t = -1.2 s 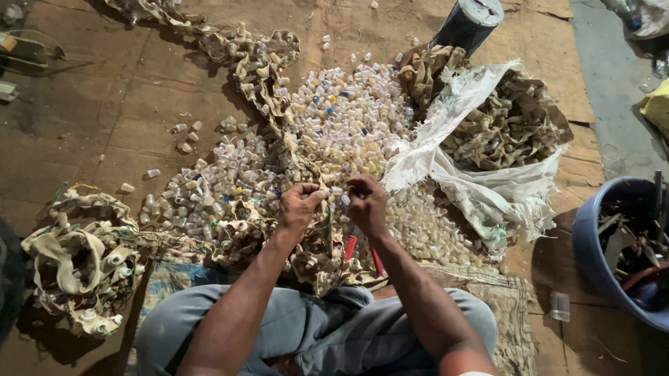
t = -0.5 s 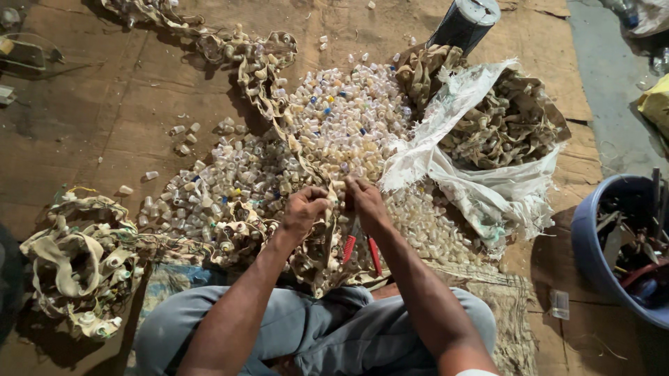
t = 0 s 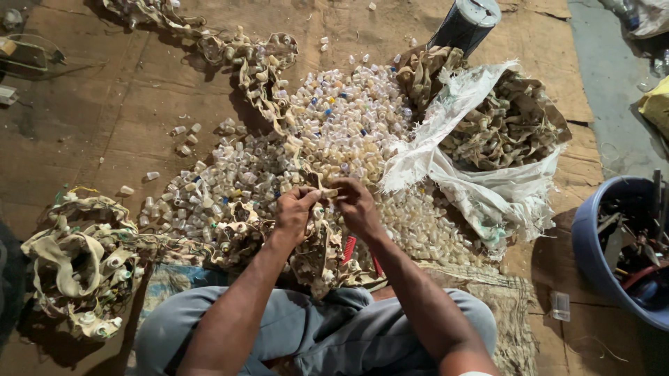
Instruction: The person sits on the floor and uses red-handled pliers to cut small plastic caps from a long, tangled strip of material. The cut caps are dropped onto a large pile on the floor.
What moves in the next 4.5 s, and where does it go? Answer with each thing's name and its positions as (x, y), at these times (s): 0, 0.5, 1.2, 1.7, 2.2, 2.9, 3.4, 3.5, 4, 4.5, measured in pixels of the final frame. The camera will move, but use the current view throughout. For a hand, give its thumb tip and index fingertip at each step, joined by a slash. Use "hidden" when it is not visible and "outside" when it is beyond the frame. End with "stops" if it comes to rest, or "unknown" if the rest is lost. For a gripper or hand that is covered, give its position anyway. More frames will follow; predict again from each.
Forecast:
right hand: (336, 197)/(332, 184) (343, 191)/(337, 186) (345, 186)/(341, 191) (337, 191)/(335, 190) (356, 182)/(359, 163) (334, 191)/(333, 183) (349, 185)/(349, 173) (351, 184)/(353, 171) (336, 189)/(333, 190) (332, 193)/(332, 188)

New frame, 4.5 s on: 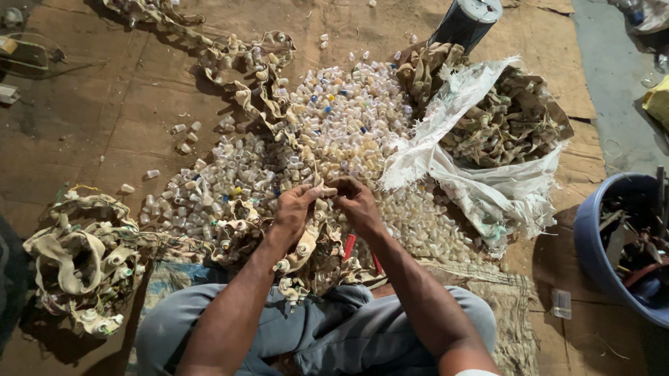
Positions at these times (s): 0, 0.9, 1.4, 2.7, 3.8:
long tangled beige strip with plastic caps: (306, 159) (306, 159) (296, 163) (295, 164) (287, 160)
left hand: (318, 188)/(322, 188) (327, 199)/(322, 191) (318, 191)/(318, 195) stops
right hand: (331, 195)/(331, 189) (344, 184)/(341, 186) (335, 192)/(334, 193) (338, 194)/(333, 189) (329, 194)/(326, 192)

